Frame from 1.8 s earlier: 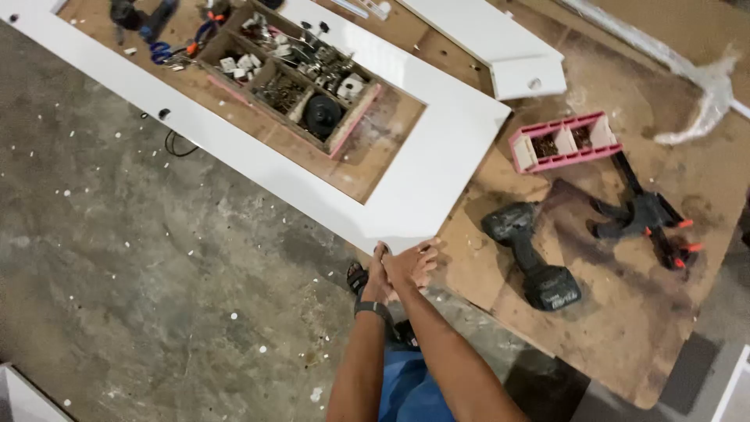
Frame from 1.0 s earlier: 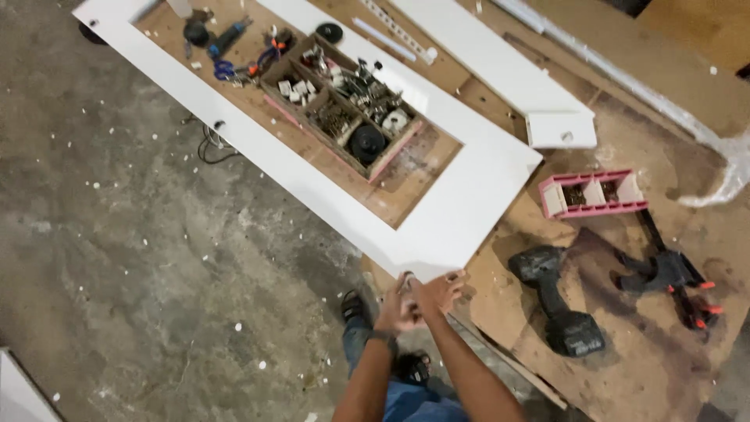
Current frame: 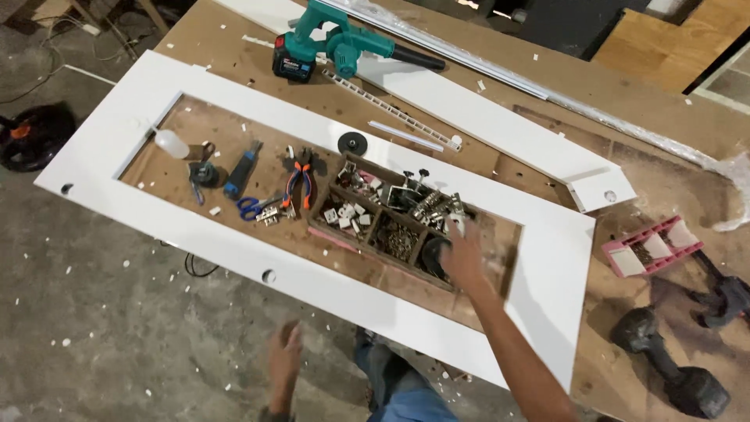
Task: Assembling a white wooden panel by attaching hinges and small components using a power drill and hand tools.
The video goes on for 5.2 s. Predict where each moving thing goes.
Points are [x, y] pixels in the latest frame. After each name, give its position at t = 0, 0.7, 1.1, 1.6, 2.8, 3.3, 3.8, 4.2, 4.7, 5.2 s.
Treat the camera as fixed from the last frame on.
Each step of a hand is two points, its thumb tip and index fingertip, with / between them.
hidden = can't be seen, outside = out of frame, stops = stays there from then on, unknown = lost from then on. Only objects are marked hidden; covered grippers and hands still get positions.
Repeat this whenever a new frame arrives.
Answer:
orange and blue pliers: [301, 178] [301, 178] [301, 178] [301, 178] [290, 195] [257, 200] [269, 203] [279, 207] [252, 185] [271, 186]
small black plastic part: hidden hidden hidden hidden hidden hidden [263, 163] [276, 168] [263, 144] [267, 147]
left hand: [296, 326]/[296, 319] [355, 183]/[359, 175] [361, 191]/[363, 175] [268, 202]/[269, 197] [273, 200]/[279, 210] [275, 167]/[279, 175] [259, 163]/[266, 168] [272, 165]/[287, 170] [257, 140]/[263, 150] [264, 154]/[269, 151]
right hand: [444, 245]/[446, 214] [421, 202]/[425, 191] [365, 236]/[362, 232] [352, 235]/[354, 235] [290, 221]/[290, 213] [259, 238]/[261, 222] [264, 229]/[271, 219] [257, 220]/[268, 213] [240, 229]/[251, 204] [259, 224]/[272, 195]

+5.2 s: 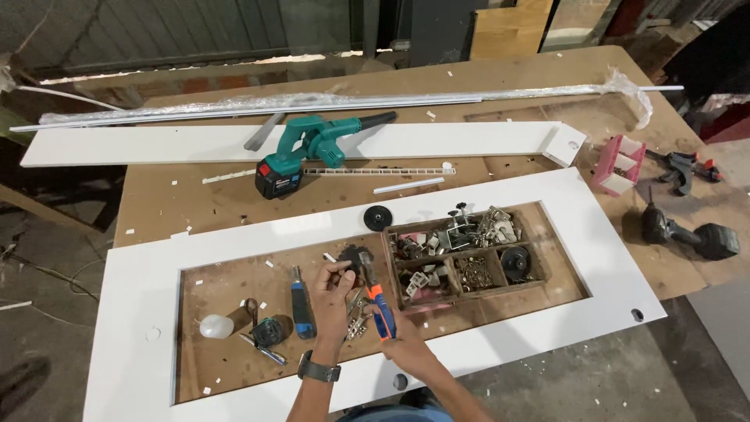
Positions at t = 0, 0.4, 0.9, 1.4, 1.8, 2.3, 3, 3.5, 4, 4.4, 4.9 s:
orange and blue pliers: [376, 298] [383, 299] [370, 295] [351, 301] [353, 301] [355, 307] [340, 305] [333, 294] [324, 292] [319, 294] [344, 290]
small black plastic part: [348, 265] [357, 272] [341, 266] [327, 279] [331, 276] [336, 279] [328, 276] [318, 269] [309, 269] [309, 278] [309, 287]
left hand: [352, 272]/[351, 267] [363, 276]/[360, 274] [342, 271]/[346, 268] [328, 278]/[330, 287] [330, 278]/[332, 277] [337, 282]/[335, 274] [326, 282]/[325, 274] [317, 271]/[315, 263] [308, 274]/[307, 262] [293, 263]/[306, 271] [301, 285]/[312, 290]
right hand: [383, 345]/[366, 309] [395, 338]/[385, 298] [390, 341]/[393, 280] [368, 343]/[365, 281] [358, 341]/[358, 296] [354, 354]/[353, 319] [351, 352]/[344, 303] [341, 335]/[336, 296] [334, 327]/[337, 303] [321, 333]/[323, 302] [346, 323]/[338, 301]

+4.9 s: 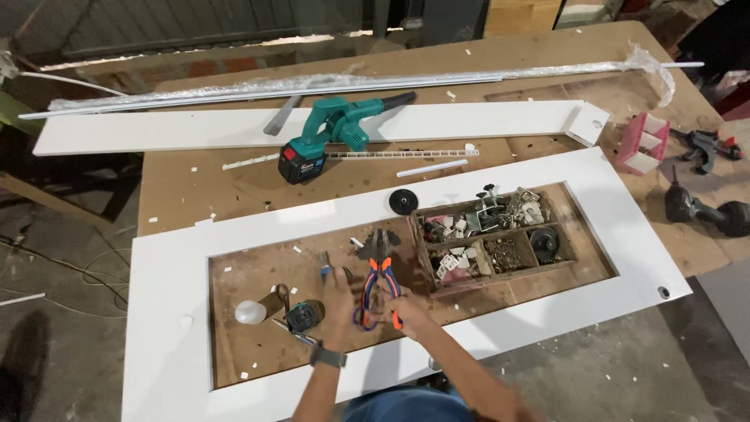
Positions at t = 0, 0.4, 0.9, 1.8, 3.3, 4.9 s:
orange and blue pliers: [381, 273] [399, 299] [388, 313] [393, 276] [377, 285] [348, 288]
small black plastic part: [345, 271] [343, 277] [356, 268] [363, 255] [359, 263] hidden
left hand: [339, 268]/[349, 273] [334, 273]/[355, 274] [348, 265]/[362, 266] [355, 259]/[358, 258] [360, 270]/[359, 265] [371, 282]/[369, 273]
right hand: [384, 305]/[374, 284] [420, 334]/[387, 313] [410, 339]/[391, 322] [413, 310]/[401, 254] [396, 323]/[394, 291] [368, 339]/[364, 318]

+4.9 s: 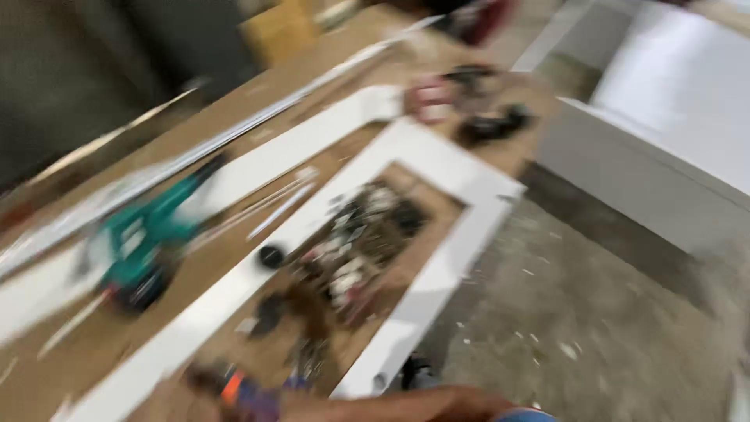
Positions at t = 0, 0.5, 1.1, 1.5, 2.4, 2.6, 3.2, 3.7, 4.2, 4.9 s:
orange and blue pliers: [237, 390] [261, 352] [253, 360] [246, 382] [237, 376] [239, 371] [243, 373] [256, 374] [273, 395] [271, 398]
small black plastic part: hidden [186, 375] [185, 394] [178, 404] [204, 385] [206, 380] [212, 375] [208, 374] [216, 373] [200, 380]
left hand: [249, 376]/[242, 369] [192, 378]/[195, 358] [186, 397]/[184, 385] [184, 406]/[178, 397] [200, 387]/[200, 384] [203, 387]/[204, 380] [215, 386]/[207, 382] [207, 383]/[206, 380] [212, 379]/[209, 367] [192, 393]/[192, 382]
right hand: outside/[271, 407] [285, 388]/[260, 374] [267, 390]/[259, 372] [262, 403]/[253, 389] [262, 396]/[235, 364] [262, 397]/[238, 359] [268, 393]/[240, 359] [274, 405]/[258, 361] [303, 395]/[268, 390] [308, 400]/[275, 395]

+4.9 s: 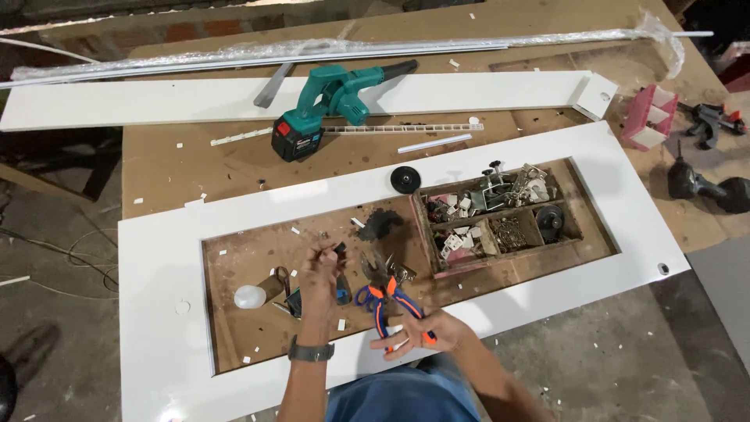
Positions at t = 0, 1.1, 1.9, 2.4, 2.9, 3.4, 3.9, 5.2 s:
orange and blue pliers: [387, 299] [397, 272] [383, 267] [384, 263] [386, 259] [392, 259] [406, 258] [401, 251]
small black plastic part: [339, 249] [358, 243] [362, 242] [358, 240] [361, 239] [349, 250] [363, 254] [379, 229]
left hand: [330, 253]/[332, 246] [350, 250]/[348, 248] [358, 245]/[356, 246] [361, 244]/[360, 244] [358, 244]/[357, 244] [347, 249]/[341, 252] [356, 254]/[351, 254] [384, 240]/[372, 224]
right hand: [418, 322]/[389, 299] [405, 326]/[384, 281] [396, 314]/[402, 263] [401, 314]/[380, 270] [406, 296]/[403, 243] [418, 296]/[394, 250] [434, 289]/[401, 248] [418, 287]/[418, 228]

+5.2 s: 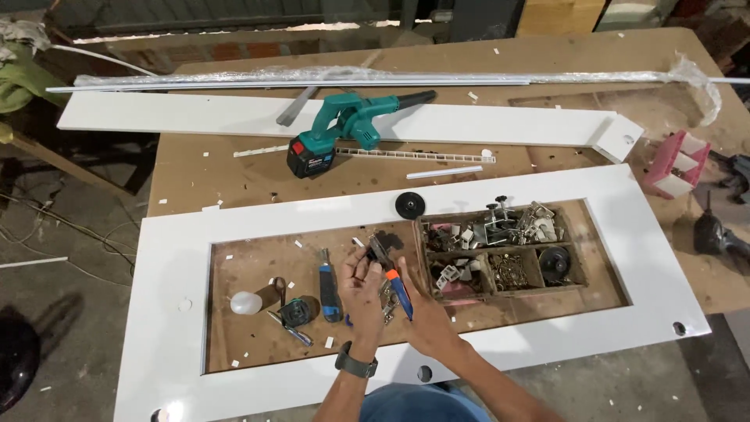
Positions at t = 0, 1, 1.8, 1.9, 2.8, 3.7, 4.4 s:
small black plastic part: [373, 253] [364, 251] [359, 254] [357, 253] [360, 254] [363, 261] [357, 259]
left hand: [376, 264]/[367, 247] [368, 255]/[364, 248] [362, 256]/[358, 246] [360, 256]/[356, 246] [354, 255]/[357, 253] [360, 265]/[355, 261] [348, 262]/[347, 261]
right hand: [408, 316]/[409, 256] [406, 309]/[403, 258] [398, 321]/[394, 258] [392, 320]/[397, 259] [398, 298]/[395, 254] [425, 303]/[410, 257] [416, 294]/[404, 262]

